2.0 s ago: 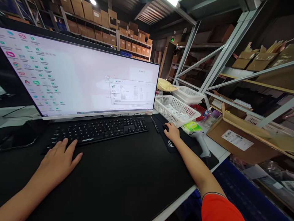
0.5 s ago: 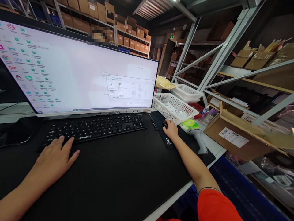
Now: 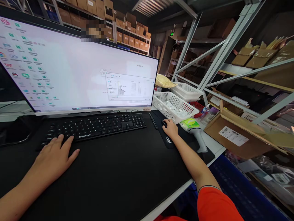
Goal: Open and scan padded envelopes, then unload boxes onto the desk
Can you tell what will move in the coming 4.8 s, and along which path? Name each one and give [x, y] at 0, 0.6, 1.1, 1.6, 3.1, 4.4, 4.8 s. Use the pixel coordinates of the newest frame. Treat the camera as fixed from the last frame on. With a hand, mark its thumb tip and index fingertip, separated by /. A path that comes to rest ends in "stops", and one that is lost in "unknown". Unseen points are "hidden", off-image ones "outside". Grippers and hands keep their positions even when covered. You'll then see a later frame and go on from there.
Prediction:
left hand: [77, 148]/[70, 137] [77, 149]/[70, 137] [77, 148]/[70, 137] [77, 148]/[70, 137] [76, 149]/[70, 137] [75, 143]/[73, 134] [65, 136]/[68, 132]
right hand: [164, 126]/[164, 121] [164, 126]/[163, 121] [164, 126]/[163, 121] [164, 126]/[163, 121] [163, 125]/[163, 120] [147, 131]/[145, 123] [80, 132]/[84, 123]

